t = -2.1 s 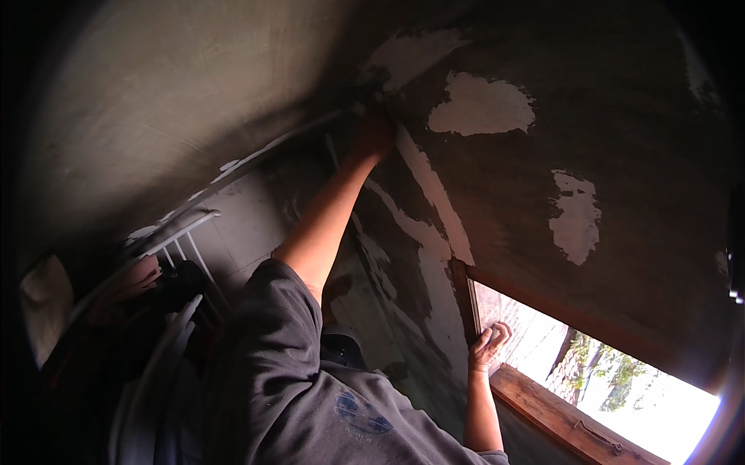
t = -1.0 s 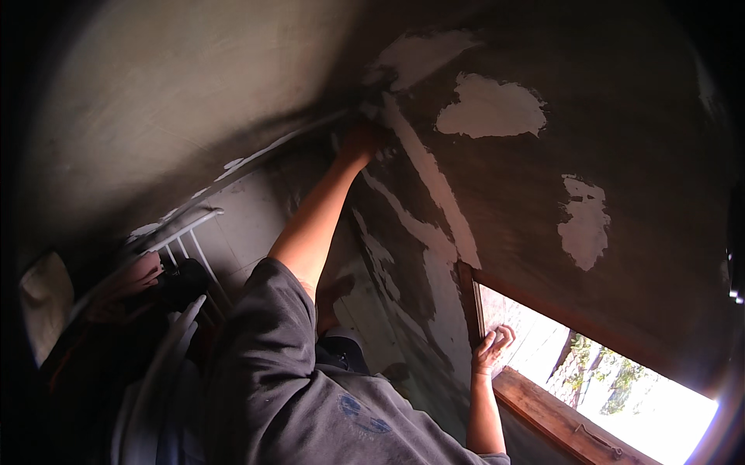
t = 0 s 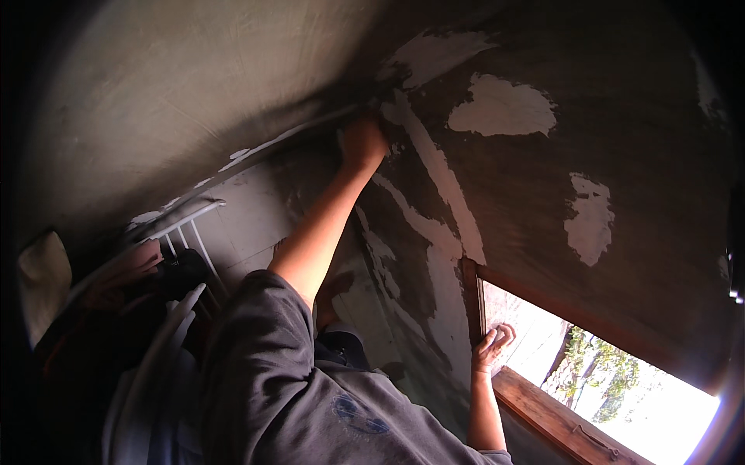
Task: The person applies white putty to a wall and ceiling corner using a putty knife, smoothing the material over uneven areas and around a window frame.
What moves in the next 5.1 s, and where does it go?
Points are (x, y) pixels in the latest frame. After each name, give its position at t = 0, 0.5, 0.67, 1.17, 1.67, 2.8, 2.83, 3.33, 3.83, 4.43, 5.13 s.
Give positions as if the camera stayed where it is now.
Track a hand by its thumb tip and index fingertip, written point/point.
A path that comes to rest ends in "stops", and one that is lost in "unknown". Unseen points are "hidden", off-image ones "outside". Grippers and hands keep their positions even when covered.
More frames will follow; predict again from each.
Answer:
flat metal putty knife: (377, 116) (441, 191) (399, 152) (426, 158) (486, 124) (581, 134) (579, 136) (577, 142) (527, 105) (509, 93) (470, 96)
left hand: (382, 124)/(382, 113) (436, 204)/(438, 186) (404, 165)/(403, 155) (427, 176)/(425, 159) (489, 122)/(481, 122) (585, 157)/(582, 116) (585, 164)/(583, 122) (586, 169)/(579, 124) (546, 109)/(528, 89) (517, 101)/(503, 85) (484, 108)/(475, 95)

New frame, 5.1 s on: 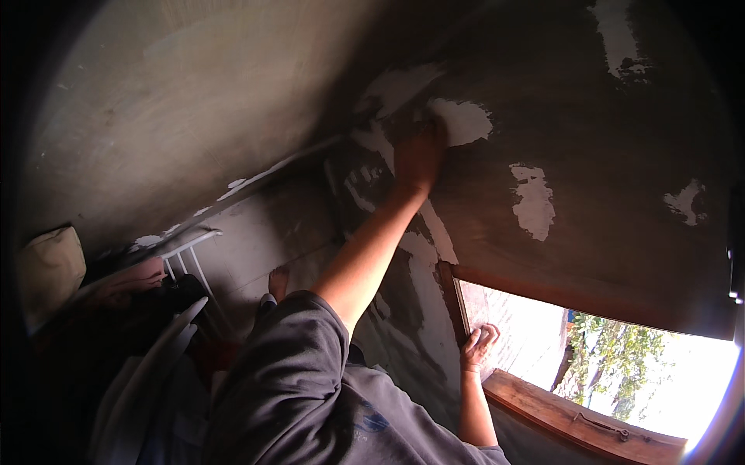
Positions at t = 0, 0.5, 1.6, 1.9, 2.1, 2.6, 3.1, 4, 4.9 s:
flat metal putty knife: (428, 119) (393, 138) (450, 139) (400, 153) (406, 132) (409, 136) (477, 125) (367, 177) (378, 172)
left hand: (440, 127)/(433, 117) (385, 119)/(382, 122) (442, 107)/(435, 114) (395, 123)/(391, 122) (410, 123)/(403, 125) (414, 116)/(406, 118) (477, 130)/(469, 139) (374, 185)/(368, 195) (372, 182)/(374, 173)

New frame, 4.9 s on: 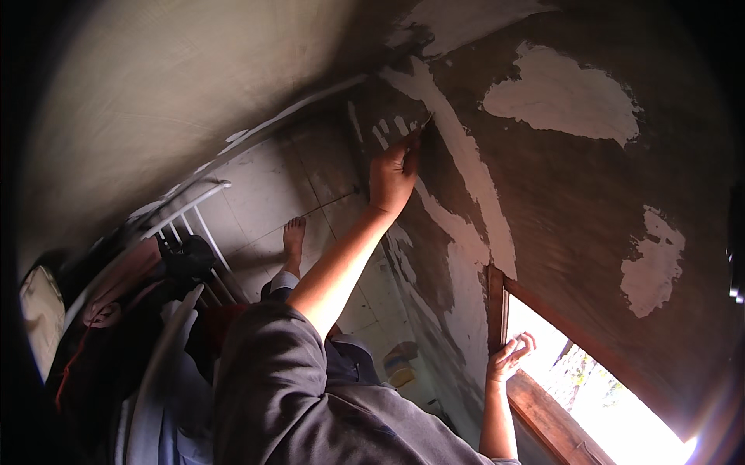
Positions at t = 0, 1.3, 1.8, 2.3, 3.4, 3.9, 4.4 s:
flat metal putty knife: (419, 128) (375, 285) (402, 235) (422, 170) (393, 131) stops
left hand: (410, 141)/(413, 129) (379, 291)/(373, 293) (362, 274)/(354, 261) (340, 277)/(341, 273) (350, 269)/(353, 266) (345, 265)/(349, 261) (342, 263)/(346, 260)
right hand: (513, 340)/(522, 336) (401, 337)/(411, 314) (397, 249)/(409, 246) (422, 183)/(434, 179) (393, 145)/(399, 140) (393, 138)/(399, 135) (396, 139)/(401, 133)

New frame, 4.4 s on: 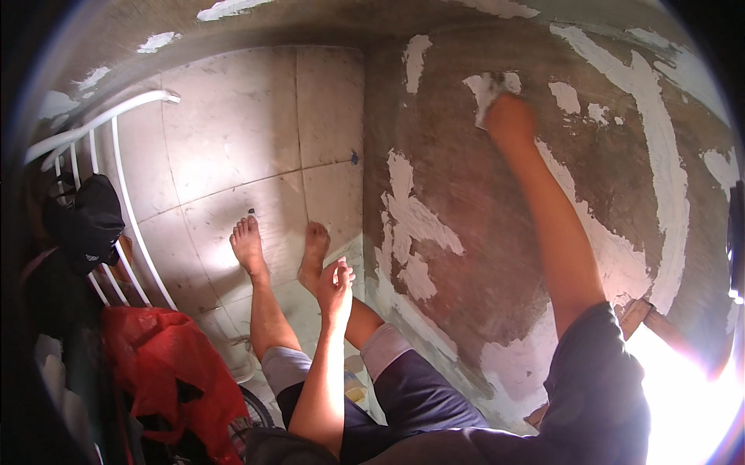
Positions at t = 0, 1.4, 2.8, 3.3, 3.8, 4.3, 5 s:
flat metal putty knife: (494, 95) (473, 80) (413, 112) (396, 157) (398, 139) (395, 152) (396, 143)
right hand: (497, 109)/(499, 105) (482, 82)/(485, 83) (419, 105)/(421, 106) (406, 153)/(409, 153) (405, 140)/(406, 140) (403, 151)/(398, 139) (402, 149)/(397, 138)

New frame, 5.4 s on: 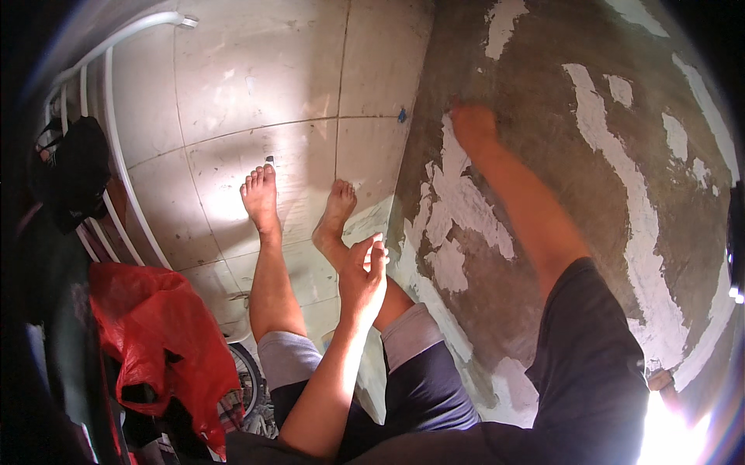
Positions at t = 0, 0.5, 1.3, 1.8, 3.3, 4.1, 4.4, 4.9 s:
flat metal putty knife: (453, 112) (443, 150) (431, 171) (420, 192) (467, 113) (454, 117) (459, 137) (441, 158)
right hand: (458, 125)/(457, 117) (452, 147)/(445, 128) (435, 174)/(430, 158) (425, 202)/(422, 190) (478, 100)/(467, 89) (463, 118)/(455, 112) (464, 127)/(462, 121) (445, 158)/(445, 157)

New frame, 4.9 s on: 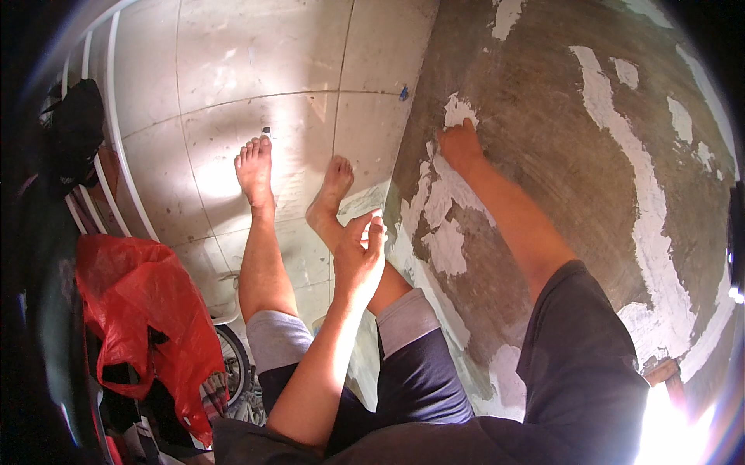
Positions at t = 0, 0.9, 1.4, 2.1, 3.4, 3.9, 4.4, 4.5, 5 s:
flat metal putty knife: (442, 137) (422, 173) (399, 192) (449, 105) (480, 79) (457, 168) (594, 274) (611, 291) (701, 338)
left hand: (379, 221)/(377, 214) (376, 224)/(375, 219) (373, 225)/(374, 220) (377, 225)/(375, 220) (358, 213)/(359, 205) (348, 212)/(349, 206) (600, 309)/(559, 292) (603, 312)/(560, 300) (706, 351)/(695, 322)
right hand: (447, 137)/(447, 137) (418, 182)/(417, 179) (404, 197)/(403, 192) (453, 103)/(455, 98) (476, 95)/(477, 85) (455, 195)/(463, 179) (554, 327)/(566, 305) (562, 355)/(577, 335) (633, 418)/(638, 416)

